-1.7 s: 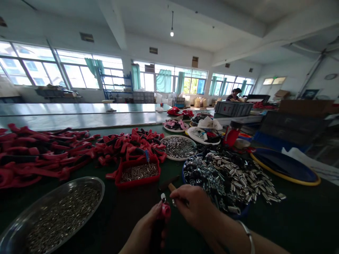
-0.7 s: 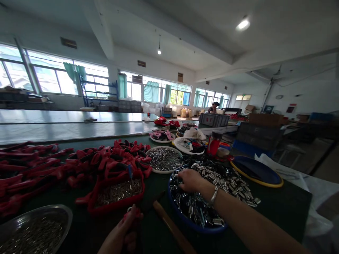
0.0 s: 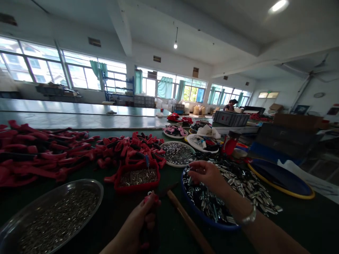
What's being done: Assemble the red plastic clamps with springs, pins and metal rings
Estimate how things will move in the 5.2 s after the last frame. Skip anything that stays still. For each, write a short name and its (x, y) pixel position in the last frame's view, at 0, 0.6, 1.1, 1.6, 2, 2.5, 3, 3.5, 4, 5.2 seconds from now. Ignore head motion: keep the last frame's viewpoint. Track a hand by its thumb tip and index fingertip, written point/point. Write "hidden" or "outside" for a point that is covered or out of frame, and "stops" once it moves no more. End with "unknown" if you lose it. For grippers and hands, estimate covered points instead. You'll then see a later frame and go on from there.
red clamp half with black grip: (150, 210) (143, 212) (136, 239) (146, 214) (144, 209) (142, 214) (142, 215) (139, 225) (136, 218) (141, 210)
metal coil spring: (150, 194) (144, 193) (136, 213) (145, 198) (138, 200) (123, 199) hidden hidden hidden hidden
small metal ring: (188, 169) (144, 214) (151, 211) (157, 208) (153, 205) (152, 212) (149, 214) (148, 223) (145, 214) (140, 220)
left hand: (156, 193)/(157, 201) (141, 210)/(148, 210) (134, 244)/(140, 234) (157, 208)/(154, 211) (151, 202)/(151, 210) (145, 206)/(146, 214) (144, 206)/(146, 215) (145, 218)/(144, 225) (141, 208)/(141, 218) (140, 235)/(143, 201)
right hand: (188, 173)/(189, 167) (148, 233)/(137, 224) unknown

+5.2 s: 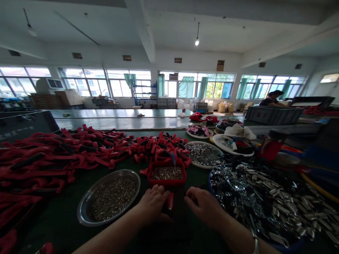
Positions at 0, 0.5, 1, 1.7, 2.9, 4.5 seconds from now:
red clamp half with black grip: (169, 202) (158, 215) (163, 210) (166, 214) (165, 203) (165, 203)
metal coil spring: hidden (160, 183) (171, 198) (175, 199) (179, 201) (179, 201)
small metal ring: (170, 211) (158, 227) (163, 219) (163, 215) (169, 212) (169, 212)
wooden-handled hammer: (200, 199) (200, 199) hidden hidden (206, 201) (207, 202)
left hand: (172, 224)/(172, 195) (160, 237)/(156, 203) (166, 230)/(168, 205) (164, 217)/(172, 215) (166, 168)/(164, 171) (167, 178)/(165, 178)
right hand: (187, 194)/(187, 198) (162, 191)/(159, 191) (172, 196)/(171, 190) (177, 196)/(177, 195) (216, 226)/(209, 222) (217, 227)/(211, 225)

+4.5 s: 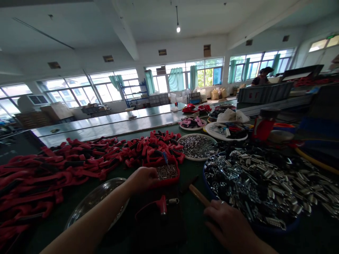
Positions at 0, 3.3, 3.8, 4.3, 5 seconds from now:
red clamp half with black grip: (160, 205) hidden (147, 225) (157, 227) (159, 226)
red hooked clamp half: hidden outside outside (139, 217) (150, 216)
metal coil spring: (173, 201) hidden (156, 199) (170, 206) (167, 213)
wooden-handled hammer: (201, 198) hidden (198, 216) stops
left hand: (158, 179)/(157, 179) outside unknown

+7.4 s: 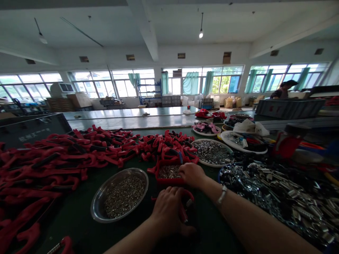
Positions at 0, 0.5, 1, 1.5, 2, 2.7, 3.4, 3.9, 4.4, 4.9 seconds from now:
red clamp half with black grip: (182, 212) (178, 213) (178, 213) (178, 213) (181, 213) (179, 220) (179, 216) (178, 214) (180, 215) (172, 198)
red hooked clamp half: (184, 194) (179, 197) (179, 197) (179, 197) (182, 196) (183, 199) (180, 201) (179, 199) (177, 200) (174, 216)
metal coil spring: (189, 202) (189, 204) (189, 204) (189, 204) (189, 203) (188, 208) (189, 208) (188, 207) (189, 207) (184, 194)
wooden-handled hammer: (224, 217) (224, 217) (224, 217) (224, 217) (224, 217) (224, 217) (221, 217) (202, 217) hidden hidden
left hand: (193, 236)/(186, 191) (167, 173)/(166, 171) (167, 167)/(166, 167) (176, 183)/(177, 181) (182, 197)/(181, 199) (183, 222)/(182, 199) (184, 243)/(177, 187) (183, 241)/(175, 180) (182, 236)/(180, 201) (173, 183)/(175, 205)
right hand: (180, 173)/(181, 174) (175, 171)/(177, 168) (197, 190)/(195, 192) (198, 197)/(196, 199) unknown

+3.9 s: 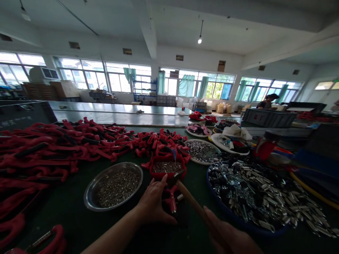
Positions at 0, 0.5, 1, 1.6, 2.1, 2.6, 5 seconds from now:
red clamp half with black grip: (171, 203) (172, 205) (167, 188) (164, 191) (162, 190) (162, 189) (146, 204)
red hooked clamp half: (172, 190) (171, 191) (170, 202) (170, 201) (168, 199) (167, 199) (156, 210)
metal coil spring: (180, 197) (180, 197) (177, 185) (171, 191) (171, 189) (171, 189) hidden
wooden-handled hammer: (193, 202) hidden hidden (187, 185) stops
blue-handled pick tool: (174, 155) (174, 155) (174, 155) (174, 155) (180, 164) (182, 174) (179, 158)
left hand: (174, 225)/(169, 174) (173, 222)/(173, 192) (168, 174)/(169, 195) (160, 191)/(158, 180) (163, 190)/(159, 183) (163, 190)/(159, 183) (118, 183)/(118, 185)

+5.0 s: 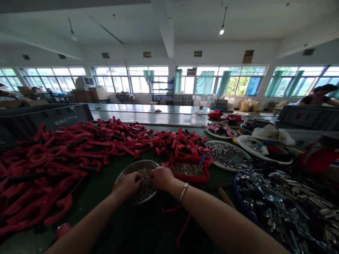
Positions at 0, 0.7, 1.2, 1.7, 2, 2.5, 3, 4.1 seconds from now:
red clamp half with black grip: (169, 209) (169, 209) (169, 209) (189, 199) stops
red hooked clamp half: (185, 224) (185, 224) (185, 224) (196, 208) (197, 208) (196, 207) (195, 208) (199, 207)
left hand: (141, 180)/(142, 182) (146, 183)/(146, 183) (154, 179)/(153, 182) (186, 194)/(186, 195) stops
right hand: (150, 181)/(152, 178) (149, 181)/(151, 179) (162, 175)/(157, 174) (200, 187)/(204, 188) (200, 190)/(202, 191) (202, 189)/(205, 188) (202, 188)/(203, 188) (204, 193)/(202, 196)

